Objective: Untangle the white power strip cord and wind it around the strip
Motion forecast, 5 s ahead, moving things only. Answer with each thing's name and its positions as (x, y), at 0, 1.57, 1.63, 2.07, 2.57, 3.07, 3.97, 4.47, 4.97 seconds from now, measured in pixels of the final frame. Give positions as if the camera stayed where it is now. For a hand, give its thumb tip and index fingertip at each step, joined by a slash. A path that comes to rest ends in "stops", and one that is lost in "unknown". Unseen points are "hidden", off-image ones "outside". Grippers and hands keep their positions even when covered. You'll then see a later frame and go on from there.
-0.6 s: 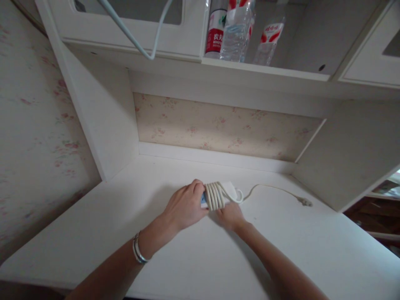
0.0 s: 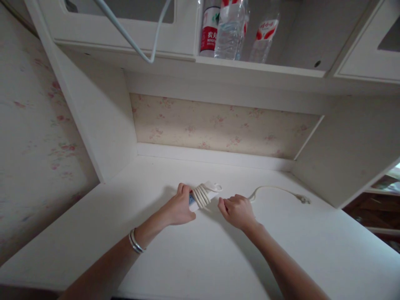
white power strip with cord: (201, 196) (213, 191) (207, 184) (218, 219) (216, 195) (205, 180) (216, 203) (206, 188) (204, 201)
left hand: (191, 213)/(193, 195) (200, 205)/(201, 190) (196, 199)/(198, 186) (200, 223)/(208, 213) (200, 210)/(204, 191) (196, 192)/(197, 183) (201, 214)/(203, 200) (198, 200)/(198, 191) (200, 213)/(204, 204)
right hand: (221, 200)/(226, 210) (209, 204)/(215, 208) (209, 205)/(214, 210) (209, 189)/(216, 197) (212, 194)/(213, 199) (214, 199)/(220, 205) unknown

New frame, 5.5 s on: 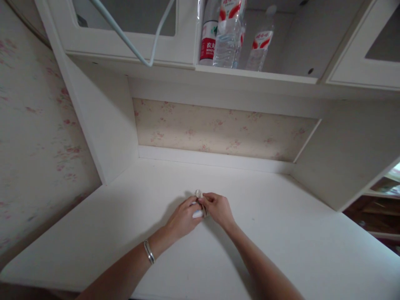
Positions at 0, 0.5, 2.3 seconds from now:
white power strip with cord: (200, 206) (205, 199) hidden
left hand: (201, 217)/(204, 211) (202, 225)/(207, 219) (207, 235)/(205, 237)

